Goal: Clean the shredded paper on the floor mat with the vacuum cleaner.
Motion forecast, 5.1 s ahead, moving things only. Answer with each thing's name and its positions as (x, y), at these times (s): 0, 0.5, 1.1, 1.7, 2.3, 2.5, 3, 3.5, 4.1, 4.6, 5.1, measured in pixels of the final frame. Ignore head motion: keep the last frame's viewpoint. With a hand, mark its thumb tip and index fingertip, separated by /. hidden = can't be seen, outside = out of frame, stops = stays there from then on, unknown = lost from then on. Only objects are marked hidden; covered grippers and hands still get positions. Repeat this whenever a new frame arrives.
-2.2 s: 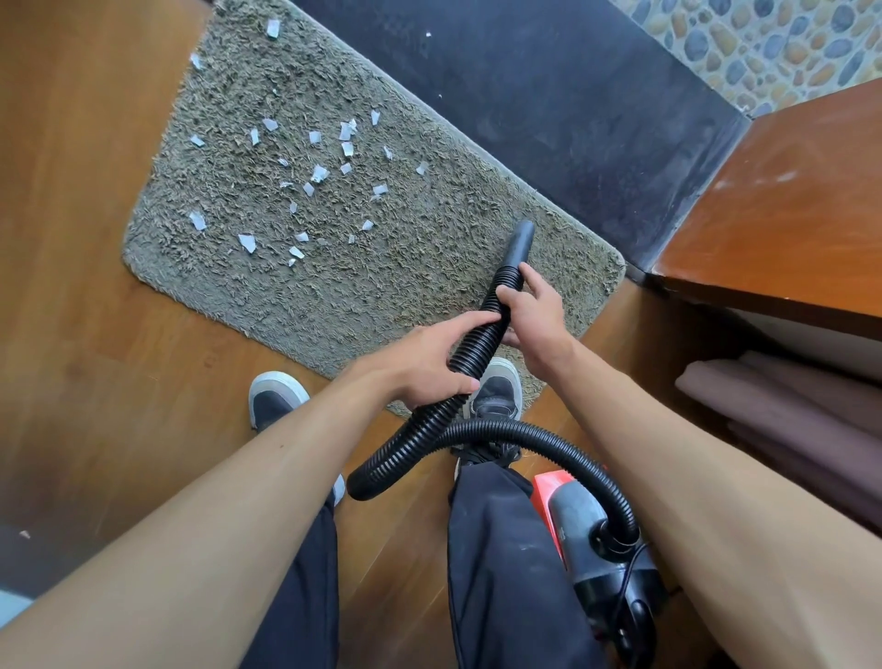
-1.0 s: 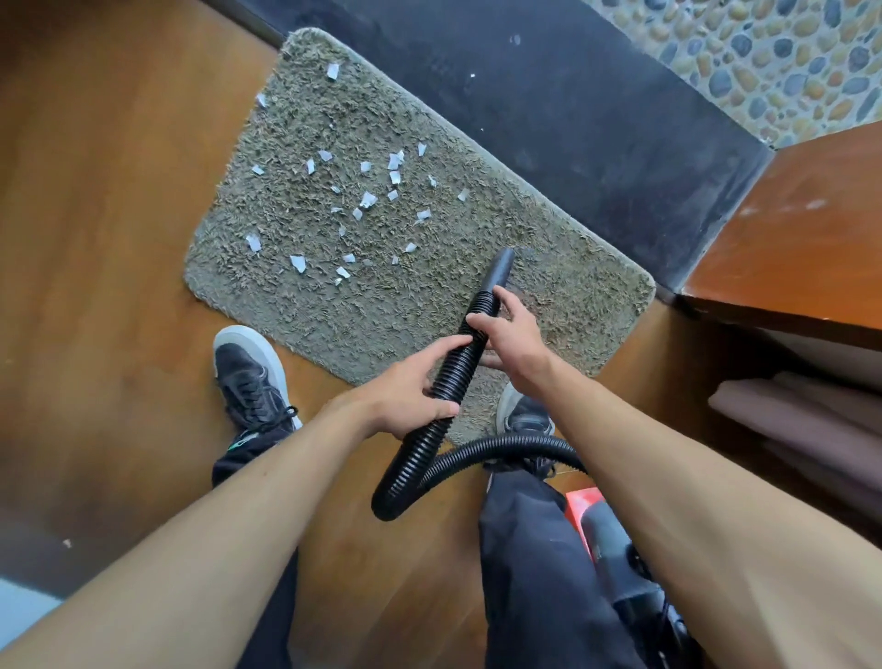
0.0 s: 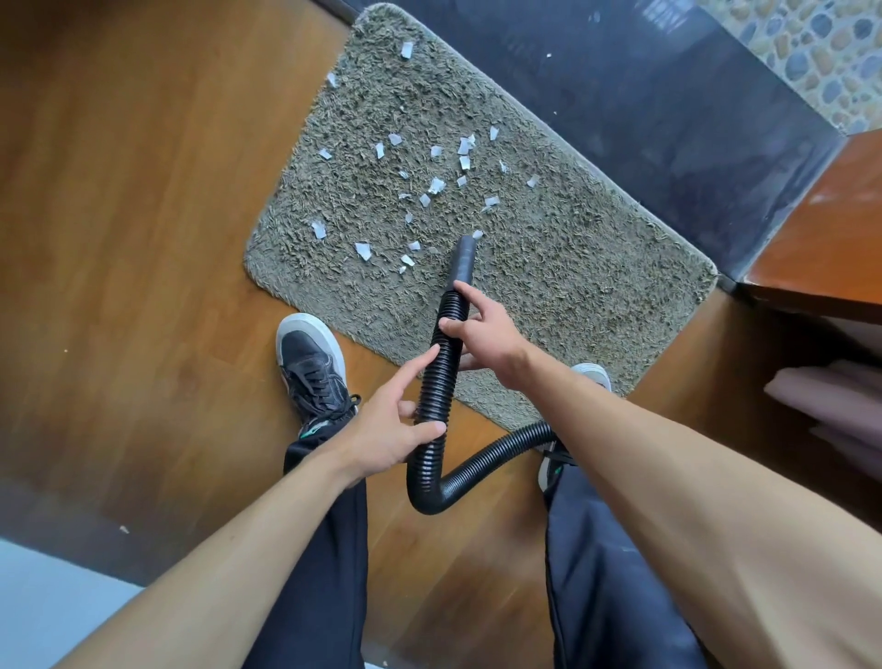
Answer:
black ribbed vacuum hose with nozzle: (437, 392) (454, 365) (492, 343) (477, 329) (479, 303) (465, 306) (467, 324) (437, 334) (467, 321) (428, 351) (406, 339)
left hand: (447, 424)/(445, 343) (466, 383)/(466, 304) (505, 354)/(514, 278) (489, 340)/(493, 263) (490, 317)/(484, 236) (476, 327)/(471, 238) (477, 342)/(474, 254) (447, 354)/(438, 268) (476, 337)/(476, 251) (435, 375)/(427, 286) (412, 364)/(399, 277)
right hand: (444, 326)/(456, 283) (466, 290)/(477, 250) (513, 262)/(526, 230) (489, 245)/(506, 211) (485, 218)/(495, 182) (471, 221)/(479, 183) (475, 241)/(487, 204) (440, 254)/(453, 215) (478, 235)/(493, 200) (431, 272)/(442, 234) (404, 262)/(417, 221)

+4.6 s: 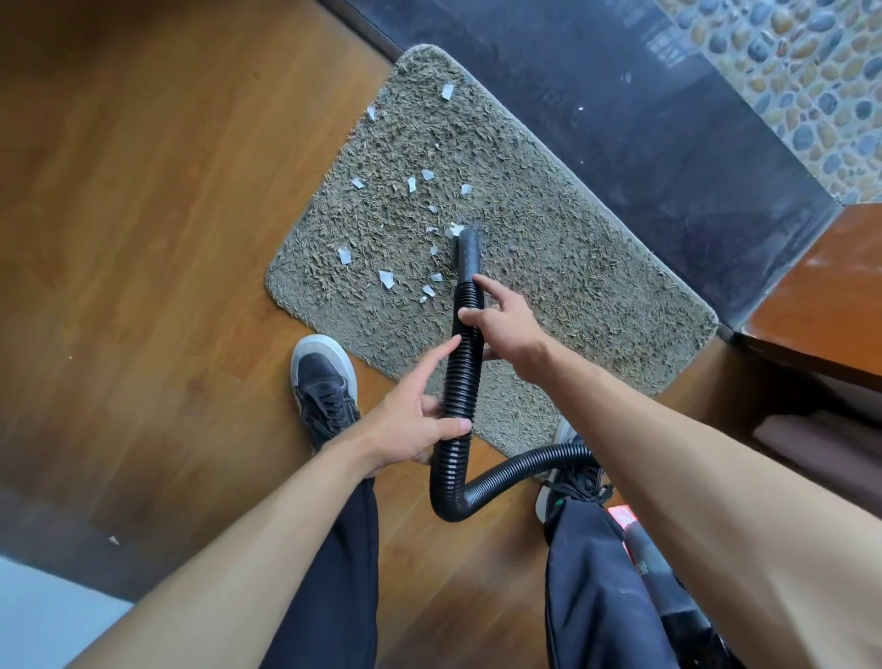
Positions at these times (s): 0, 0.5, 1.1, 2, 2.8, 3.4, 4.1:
black ribbed vacuum hose with nozzle: (459, 395) (438, 382) (450, 383) (427, 368) (429, 375) (441, 425) (410, 455)
left hand: (470, 423)/(465, 334) (448, 411)/(439, 324) (456, 414)/(455, 327) (430, 396)/(428, 309) (436, 404)/(433, 316) (450, 455)/(447, 369) (417, 484)/(409, 401)
right hand: (464, 317)/(474, 277) (440, 305)/(451, 264) (457, 308)/(469, 269) (429, 290)/(441, 247) (435, 301)/(445, 258) (443, 351)/(456, 310) (409, 379)/(422, 335)

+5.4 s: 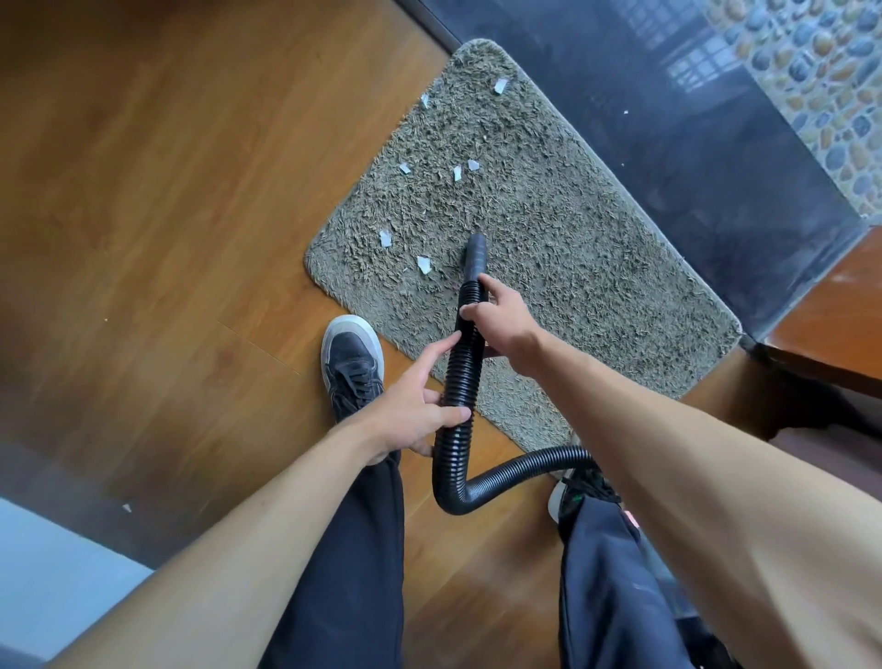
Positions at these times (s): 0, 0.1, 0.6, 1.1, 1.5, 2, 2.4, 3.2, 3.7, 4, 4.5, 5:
black ribbed vacuum hose with nozzle: (460, 389) (464, 388) (449, 399) (465, 388) (476, 389) (438, 425) (417, 420) (388, 382) (397, 369) (386, 350) (384, 323) (408, 317)
left hand: (468, 411)/(466, 332) (472, 411)/(472, 333) (454, 424)/(453, 345) (470, 411)/(471, 330) (482, 414)/(486, 334) (448, 453)/(439, 373) (424, 446)/(414, 368) (390, 410)/(382, 335) (396, 392)/(396, 309) (379, 378)/(388, 295) (392, 348)/(386, 264) (416, 336)/(416, 257)
right hand: (468, 315)/(466, 285) (476, 318)/(474, 294) (456, 325)/(463, 288) (472, 314)/(479, 276) (490, 316)/(495, 283) (436, 352)/(437, 312) (413, 344)/(413, 306) (385, 306)/(390, 264) (406, 292)/(408, 263) (398, 279)/(403, 247) (392, 249)/(399, 209) (415, 241)/(432, 206)

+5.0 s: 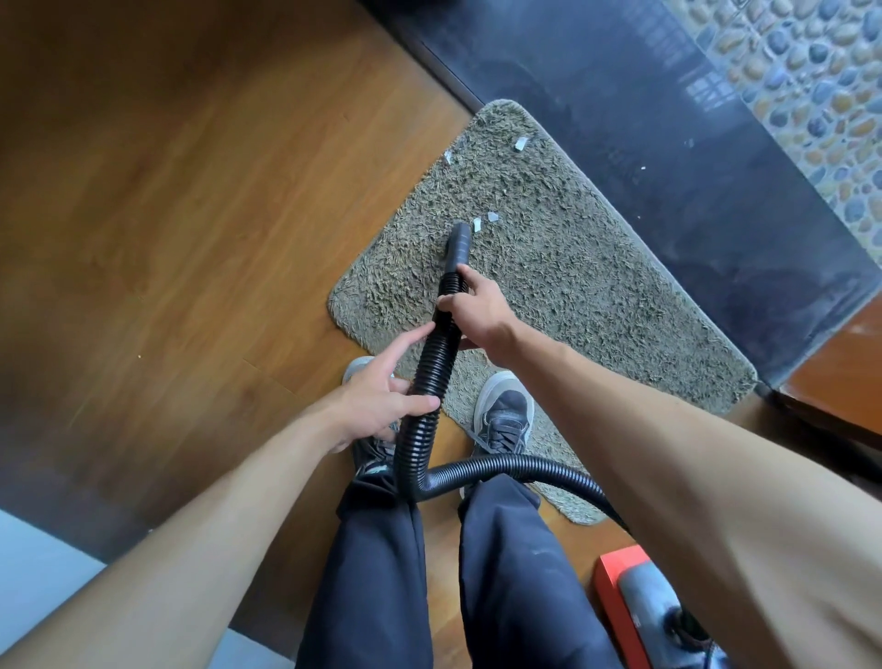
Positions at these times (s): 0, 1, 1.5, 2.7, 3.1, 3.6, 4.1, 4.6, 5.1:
black ribbed vacuum hose with nozzle: (430, 378) (477, 357) (462, 337) (459, 319) (419, 306) (457, 296) (460, 280) (490, 305) (434, 343)
left hand: (438, 402)/(439, 324) (488, 381)/(495, 303) (468, 359)/(476, 284) (464, 339)/(468, 265) (421, 324)/(424, 255) (463, 314)/(469, 237) (467, 291)/(471, 218) (499, 319)/(508, 246) (437, 363)/(452, 290)
right hand: (438, 304)/(454, 265) (495, 287)/(505, 250) (480, 269)/(499, 233) (473, 249)/(488, 212) (426, 232)/(436, 192) (474, 222)/(498, 189) (482, 199)/(495, 169) (521, 231)/(539, 201) (464, 277)/(488, 251)

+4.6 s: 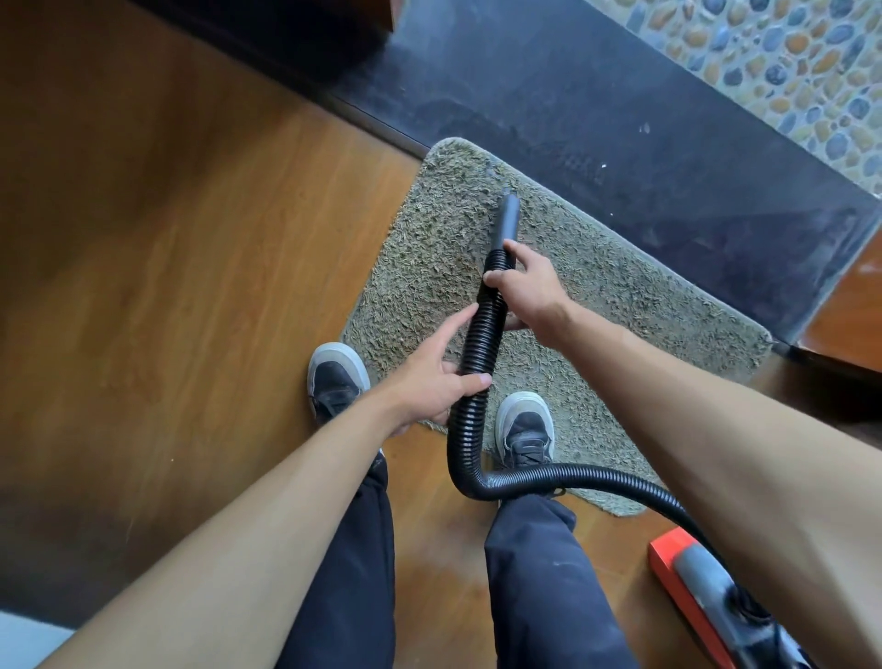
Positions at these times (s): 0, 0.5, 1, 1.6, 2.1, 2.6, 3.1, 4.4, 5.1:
black ribbed vacuum hose with nozzle: (477, 361) (432, 410) (445, 432) (485, 451) (449, 444) (487, 463) (461, 441) (459, 441) (452, 460)
left hand: (486, 381)/(480, 304) (437, 438)/(436, 359) (453, 462)/(454, 382) (502, 479)/(504, 401) (464, 473)/(460, 397) (501, 489)/(509, 413) (473, 467)/(475, 391) (470, 466)/(473, 393) (464, 492)/(469, 417)
right hand: (491, 280)/(502, 241) (446, 336)/(465, 299) (462, 354)/(480, 314) (508, 377)/(517, 340) (460, 369)/(469, 325) (509, 389)/(515, 354) (480, 366)/(480, 341) (475, 360)/(475, 354) (467, 387)/(484, 348)

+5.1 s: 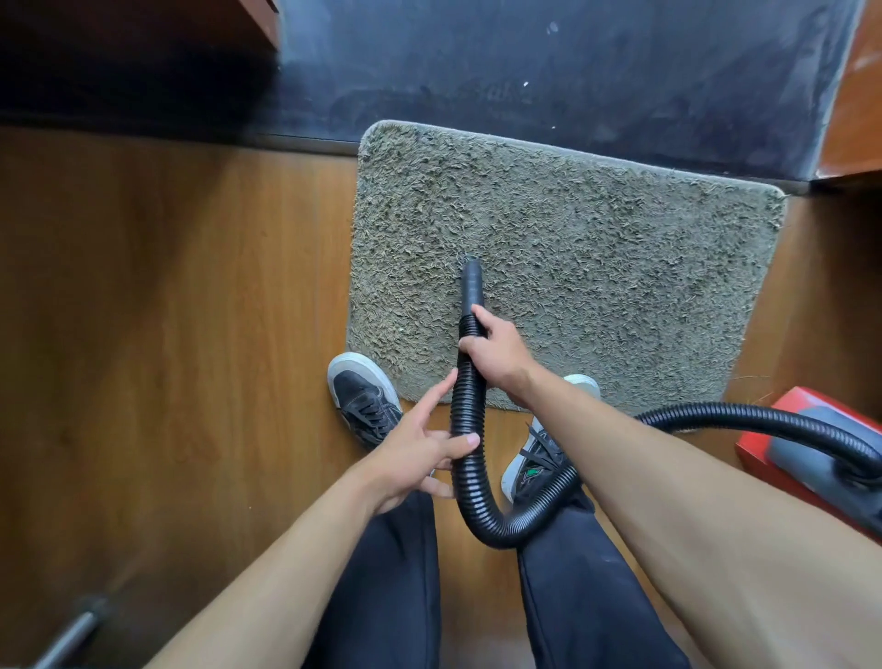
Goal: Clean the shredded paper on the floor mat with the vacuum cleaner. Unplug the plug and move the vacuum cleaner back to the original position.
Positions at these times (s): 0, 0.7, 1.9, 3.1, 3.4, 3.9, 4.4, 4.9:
black ribbed vacuum hose with nozzle: (467, 417) (543, 442) (824, 509) outside outside outside outside outside
left hand: (481, 440)/(466, 370) (579, 465)/(569, 390) (805, 535)/outside outside outside outside outside outside
right hand: (459, 345)/(468, 304) (555, 367)/(554, 346) outside outside outside outside outside outside

